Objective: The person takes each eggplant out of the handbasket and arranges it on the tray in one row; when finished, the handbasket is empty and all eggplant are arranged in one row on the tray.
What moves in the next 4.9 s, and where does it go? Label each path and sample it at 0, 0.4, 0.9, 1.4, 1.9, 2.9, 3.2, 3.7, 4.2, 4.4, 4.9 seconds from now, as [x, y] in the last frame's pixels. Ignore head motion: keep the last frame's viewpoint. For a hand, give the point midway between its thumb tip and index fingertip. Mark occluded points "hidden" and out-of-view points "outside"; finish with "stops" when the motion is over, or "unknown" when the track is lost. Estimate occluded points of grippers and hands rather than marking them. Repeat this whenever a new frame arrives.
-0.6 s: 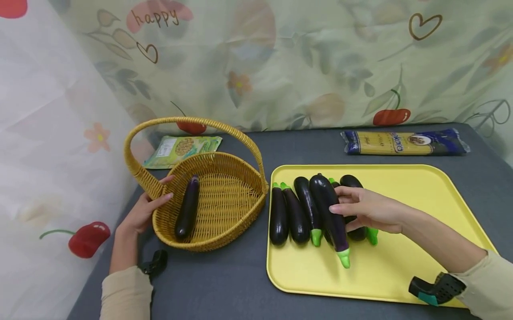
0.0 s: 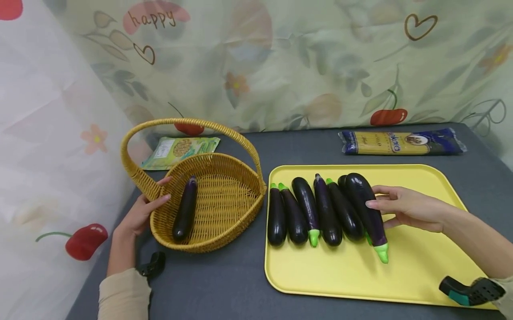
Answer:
dark purple eggplant with green stem: [368, 213] [380, 206] [378, 205] [375, 205] stops
right hand: [363, 195] [376, 187] [373, 187] [371, 186] [381, 178] [325, 179] [304, 184] [244, 201] [213, 198] [205, 196] [199, 193]

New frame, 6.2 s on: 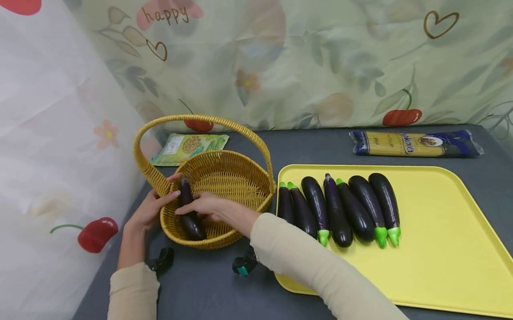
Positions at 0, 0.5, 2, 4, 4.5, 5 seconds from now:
dark purple eggplant with purple stem: [190, 212] [203, 203] [270, 218] [409, 205] [410, 207] [411, 210]
right hand: [183, 206] [201, 193] [267, 203] [410, 190] [407, 192] [405, 193]

